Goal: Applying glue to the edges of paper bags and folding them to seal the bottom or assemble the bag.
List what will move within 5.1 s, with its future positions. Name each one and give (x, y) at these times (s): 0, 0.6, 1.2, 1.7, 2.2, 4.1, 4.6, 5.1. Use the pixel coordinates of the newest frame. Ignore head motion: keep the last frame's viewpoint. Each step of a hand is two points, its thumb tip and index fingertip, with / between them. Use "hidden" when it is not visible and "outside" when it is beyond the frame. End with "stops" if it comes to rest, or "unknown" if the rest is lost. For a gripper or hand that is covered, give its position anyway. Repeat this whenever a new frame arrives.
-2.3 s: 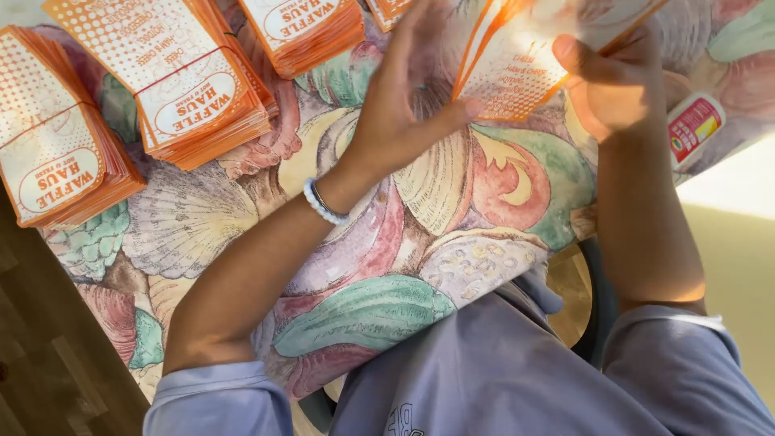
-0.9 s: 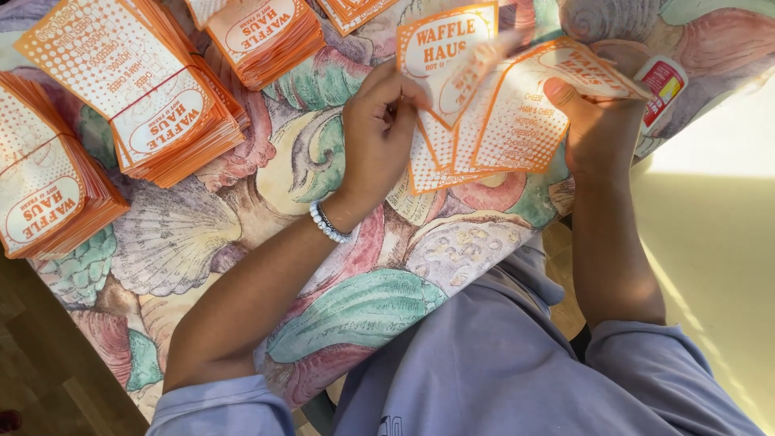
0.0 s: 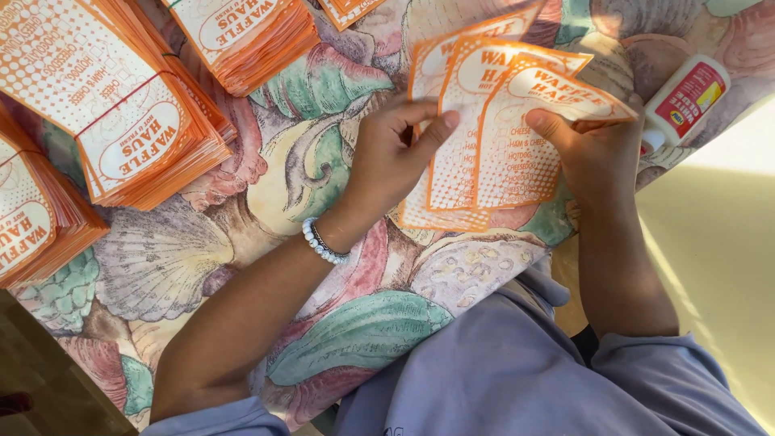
loose bunch of orange and white paper bags: (499, 127) (479, 104) (470, 115) (447, 143) (409, 145) (403, 126) (600, 41) (574, 97)
left hand: (454, 116)/(426, 132) (463, 119)/(408, 150) (455, 122)/(408, 151) (436, 139)/(433, 102) (413, 153)/(352, 68) (402, 132)/(346, 64) (508, 71)/(483, 42) (497, 114)/(494, 99)
right hand: (528, 113)/(549, 103) (515, 111)/(542, 79) (535, 100)/(569, 123) unknown

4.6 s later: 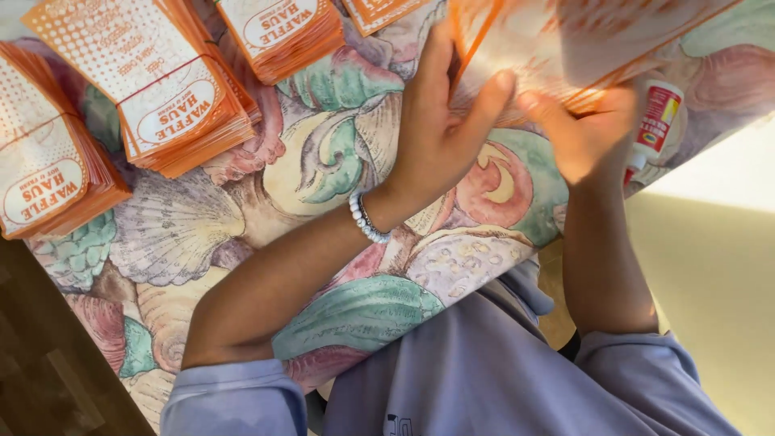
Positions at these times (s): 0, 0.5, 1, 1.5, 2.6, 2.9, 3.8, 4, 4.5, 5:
loose bunch of orange and white paper bags: (563, 48) (543, 96) (534, 91) (529, 67) (578, 98) stops
white glue bottle with red label: (655, 124) (655, 124) (655, 124) (655, 124) (655, 124) (655, 124) (646, 122) (705, 127) (538, 206) (550, 210)
orange and white Waffle Haus paper bag: hidden hidden hidden hidden (510, 92) (493, 123) (492, 128) (494, 127) (498, 130) (495, 133)
left hand: (499, 78)/(480, 53) (489, 121)/(488, 107) (501, 113)/(461, 64) (528, 150)/(532, 109) (483, 105)/(491, 116) (440, 173)/(434, 170) (494, 174)/(524, 148) (489, 183)/(519, 152) (449, 206)/(519, 157) (451, 207)/(519, 146)
right hand: (516, 93)/(551, 56) (505, 132)/(552, 68) (549, 104)/(560, 55) (551, 86)/(570, 47) (565, 144)/(552, 118) (537, 156)/(546, 131) (633, 134)/(643, 105) (664, 150)/(678, 142) (500, 206)/(535, 194) (511, 202)/(533, 199)

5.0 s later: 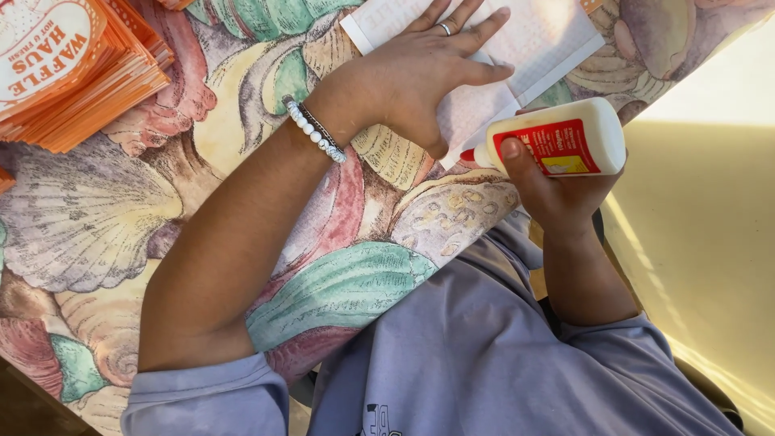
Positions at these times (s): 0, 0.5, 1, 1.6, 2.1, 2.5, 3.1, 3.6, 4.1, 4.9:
white glue bottle with red label: (553, 143) (557, 127) (550, 133) (545, 133) (552, 124) (557, 122) (598, 102) (603, 102) (762, 122) (601, 173)
orange and white Waffle Haus paper bag: (482, 55) (481, 57) (481, 57) (483, 61) (485, 61) (484, 60) (483, 56) (480, 56) (487, 73) (497, 82)
left hand: (435, 153)/(511, 69) (432, 152)/(511, 70) (434, 152)/(512, 72) (437, 154)/(513, 69) (434, 147)/(512, 69) (436, 152)/(512, 67) (430, 147)/(513, 68) (431, 147)/(510, 68) (496, 133)/(527, 88) (498, 173)/(521, 115)
right hand: (508, 138)/(533, 132) (523, 121)/(549, 126) (524, 128)/(553, 123) (525, 123)/(560, 128) (532, 116)/(554, 114) (539, 112)/(576, 105) (564, 100)/(613, 100) (574, 94)/(607, 99) (729, 110)/(734, 114) (538, 175)/(563, 165)

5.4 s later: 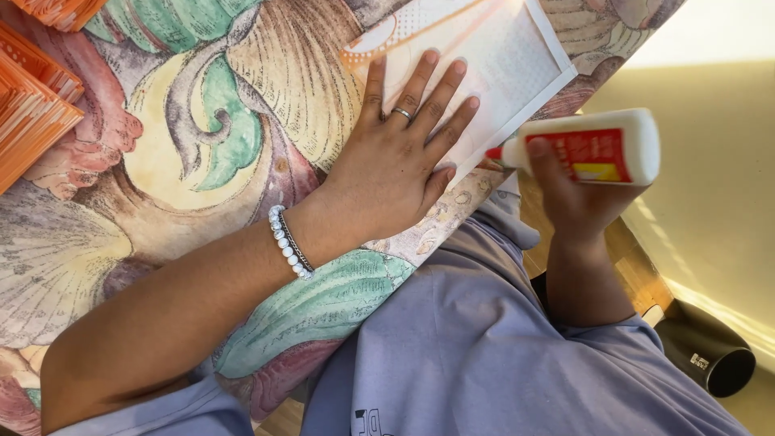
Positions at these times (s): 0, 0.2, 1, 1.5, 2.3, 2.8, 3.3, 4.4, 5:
white glue bottle with red label: (584, 150) (532, 189) (572, 159) (627, 117) (695, 68) (709, 54) outside outside outside
orange and white Waffle Haus paper bag: (454, 73) (452, 74) (455, 71) (449, 68) (446, 67) (446, 63) (435, 60) (498, 159) (493, 100)
left hand: (458, 170)/(479, 98) (459, 171)/(478, 98) (457, 171)/(479, 96) (458, 172)/(481, 95) (459, 170)/(481, 95) (460, 168)/(482, 93) (419, 179)/(464, 120) (391, 12)/(429, 87) (425, 62)/(422, 87)
right hand: (534, 141)/(567, 130) (495, 178)/(522, 156) (541, 137)/(576, 126) (582, 102)/(598, 104) (652, 58)/(689, 71) (665, 39)/(662, 60) outside (538, 46)/(549, 55) outside

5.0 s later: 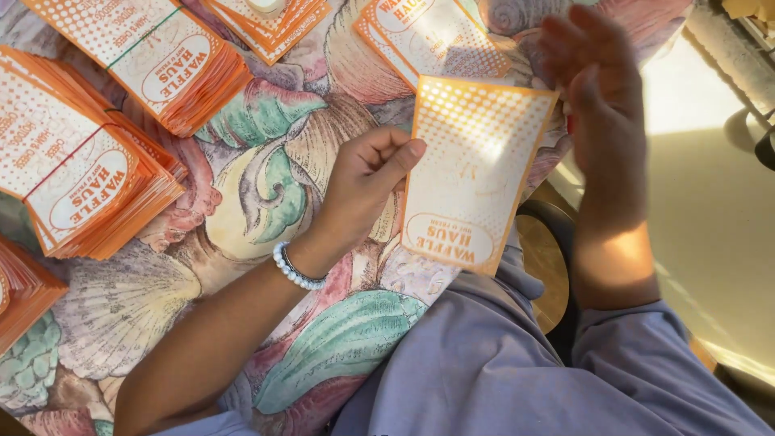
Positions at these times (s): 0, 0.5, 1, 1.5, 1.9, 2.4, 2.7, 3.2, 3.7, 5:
orange and white Waffle Haus paper bag: (470, 170) (437, 153) (443, 178) (454, 173) (459, 179) (435, 181) (450, 176) (449, 158) (450, 158) (467, 213)
left hand: (421, 148)/(420, 163) (392, 132)/(395, 144) (422, 152)/(418, 160) (421, 150)/(420, 134) (417, 150)/(415, 143) (401, 142)/(397, 132) (414, 142)/(398, 100) (387, 132)/(381, 128) (387, 133)/(380, 130) (434, 282)/(426, 219)
right hand: (561, 89)/(558, 30) (490, 172)/(524, 39) (461, 150)/(521, 66) (505, 143)/(575, 76) (508, 157)/(536, 126) (472, 134)/(476, 125) (444, 179)/(455, 98) (499, 134)/(522, 67) (507, 118)/(543, 66) (513, 149)/(493, 146)

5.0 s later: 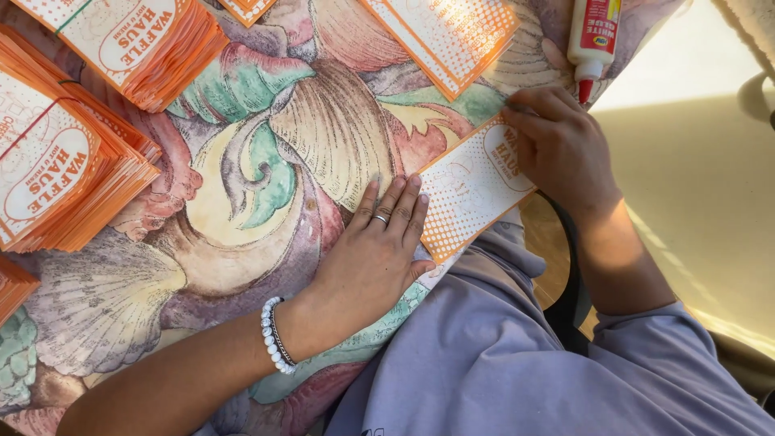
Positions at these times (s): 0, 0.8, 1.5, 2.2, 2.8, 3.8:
orange and white Waffle Haus paper bag: (470, 190) (495, 192) (562, 41) outside outside outside
orange and white Waffle Haus paper bag: (448, 28) (448, 28) (448, 28) (448, 28) (448, 28) outside
left hand: (435, 264)/(425, 198) (483, 310)/(470, 235) (462, 268)/(461, 211) (458, 273)/(460, 219) (451, 252)/(459, 200) (446, 110)/(439, 39)
right hand: (519, 119)/(497, 116) (519, 212)/(561, 156) unknown

